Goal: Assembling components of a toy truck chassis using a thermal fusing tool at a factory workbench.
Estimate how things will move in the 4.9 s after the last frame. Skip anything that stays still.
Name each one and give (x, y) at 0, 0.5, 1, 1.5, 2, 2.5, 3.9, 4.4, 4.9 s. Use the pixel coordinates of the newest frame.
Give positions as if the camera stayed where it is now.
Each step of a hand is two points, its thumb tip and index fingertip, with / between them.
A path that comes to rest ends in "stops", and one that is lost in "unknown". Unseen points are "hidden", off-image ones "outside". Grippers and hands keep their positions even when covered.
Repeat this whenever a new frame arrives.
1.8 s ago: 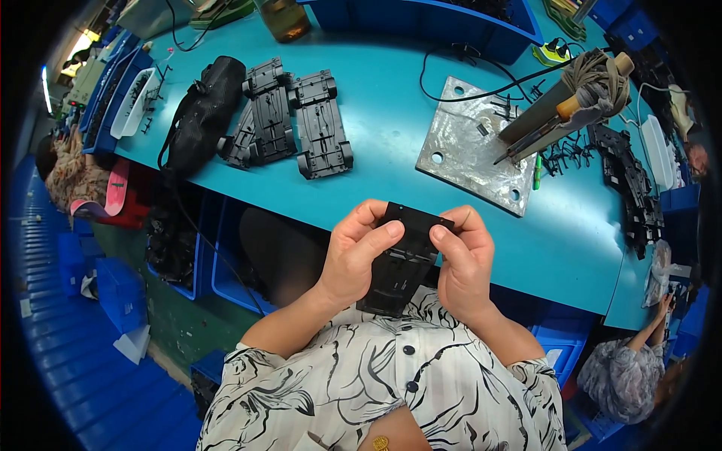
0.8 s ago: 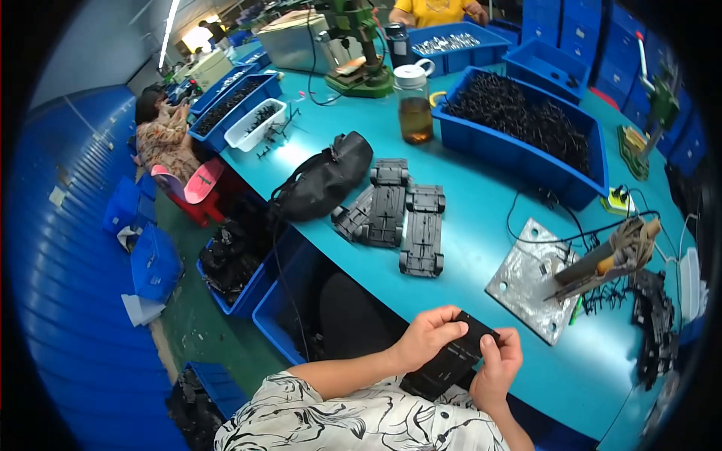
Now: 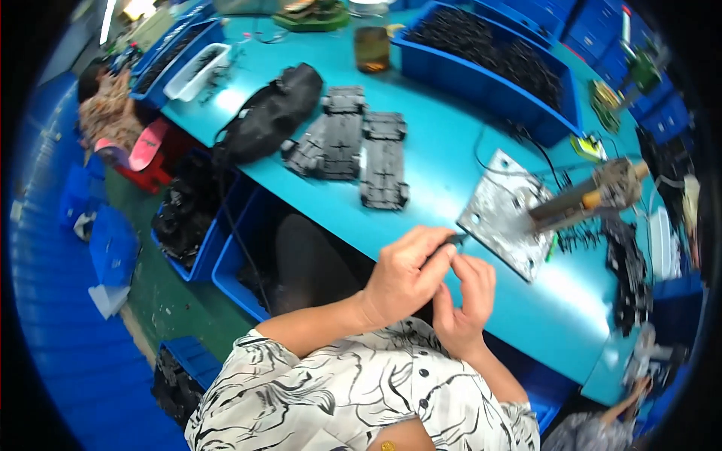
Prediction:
black toy truck chassis: (442, 250) (476, 255) (460, 283) (473, 285) (476, 279) (473, 274) (466, 262) stops
left hand: (448, 253)/(450, 236) (481, 274)/(481, 244) (480, 244)/(478, 248) (497, 240)/(495, 250) (503, 232)/(499, 242) (508, 222)/(505, 235) (513, 211)/(505, 230) stops
right hand: (443, 282)/(452, 257) (465, 271)/(471, 256) (502, 275)/(494, 260) (518, 280)/(506, 256) unknown

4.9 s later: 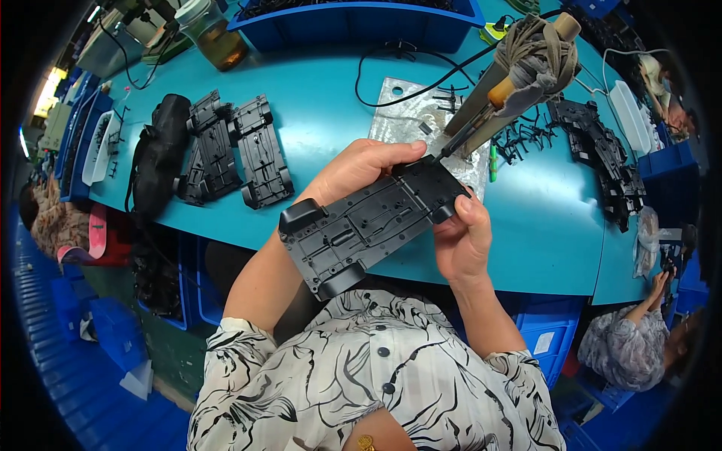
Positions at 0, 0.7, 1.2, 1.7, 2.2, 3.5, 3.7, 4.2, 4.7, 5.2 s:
black toy truck chassis: (371, 224) (384, 232) (377, 225) (376, 225) (375, 227) (377, 227) (377, 229) (376, 229) (378, 229) (378, 237)
left hand: (418, 141)/(419, 169) (392, 155)/(400, 172) (381, 145)/(390, 160) (382, 142)/(391, 157) (382, 140)/(392, 155) (384, 142)/(394, 159) (383, 142)/(395, 161) (383, 144)/(394, 161) (382, 143)/(393, 162) (375, 164)/(385, 178)
right hand: (464, 199)/(438, 173) (451, 189)/(436, 184) (447, 182)/(429, 176) (449, 179)/(431, 176) (449, 179)/(430, 174) (451, 182)/(431, 179) (448, 181)/(433, 180) (448, 181)/(432, 180) (447, 181)/(430, 179) (436, 195)/(421, 186)

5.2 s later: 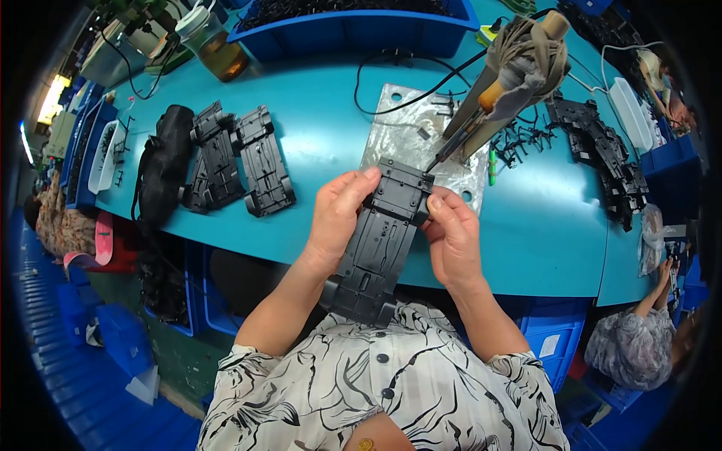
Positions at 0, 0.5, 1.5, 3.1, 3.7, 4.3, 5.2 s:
black toy truck chassis: (379, 242) (365, 254) (231, 153) (239, 156) stops
black toy truck chassis: hidden hidden hidden (607, 174) (438, 255) (355, 238) (321, 230)
left hand: (374, 170)/(384, 184) (360, 207)/(357, 219) (247, 120)/(231, 119) (371, 235)/(371, 229) (416, 296)/(432, 267) (333, 250)/(349, 242) (261, 271)/(290, 219)
right hand: (435, 199)/(421, 190) (393, 216)/(393, 217) (375, 250)/(367, 238) (611, 192)/(614, 182) (475, 233)/(468, 242) (531, 169)/(528, 163) (549, 178)/(557, 162)

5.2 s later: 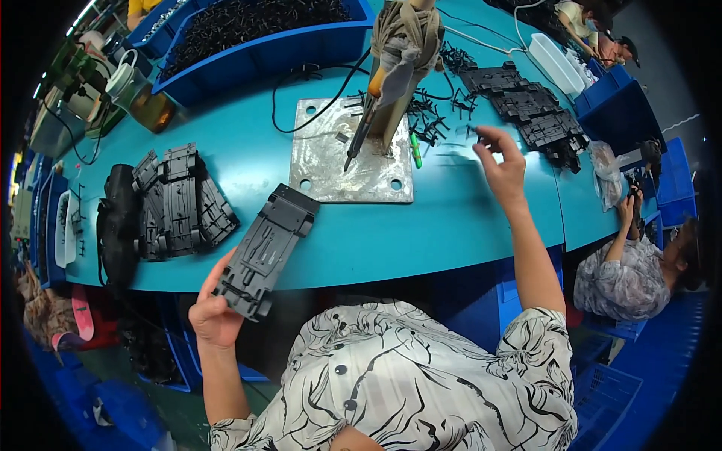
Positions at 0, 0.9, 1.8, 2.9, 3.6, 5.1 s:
black toy truck chassis: (267, 251) (322, 230) (316, 227) (311, 227) (283, 226) (286, 224)
small black plastic part: (475, 134) (462, 161) (442, 181) hidden hidden hidden
left hand: (221, 302)/(239, 249) (239, 219)/(302, 208) (307, 243)/(316, 238) (314, 254)/(318, 245) (293, 258)/(290, 249) (294, 282)/(283, 271)
right hand: (478, 146)/(482, 129) (373, 246)/(371, 241) (460, 186)/(452, 175) (348, 272)/(332, 267) (330, 261)/(329, 257) (321, 266)/(321, 262)

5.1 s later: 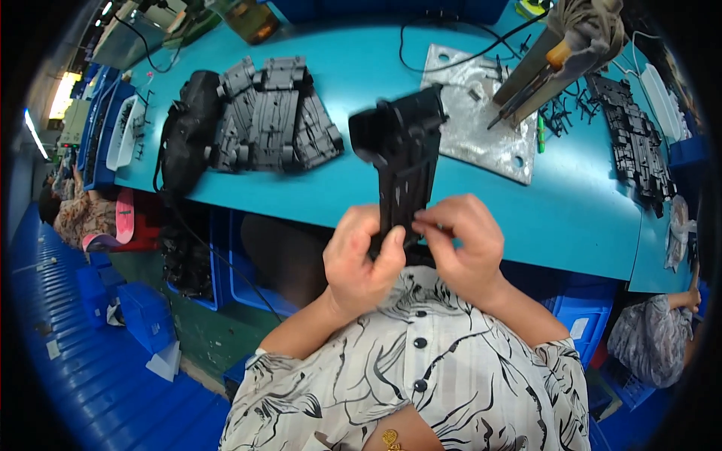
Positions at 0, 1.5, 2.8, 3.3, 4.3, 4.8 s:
black toy truck chassis: (403, 169) (498, 193) (495, 164) (496, 158) stops
left hand: (394, 234)/(388, 219) (432, 180)/(441, 182) (436, 134)/(449, 146) (443, 121)/(453, 135) (435, 115)/(451, 128) (441, 114)/(452, 125)
right hand: (425, 224)/(429, 220) (493, 211)/(484, 224) (489, 184)/(480, 158) (489, 177)/(473, 157) (494, 179)/(483, 142) (494, 178)/(481, 143)

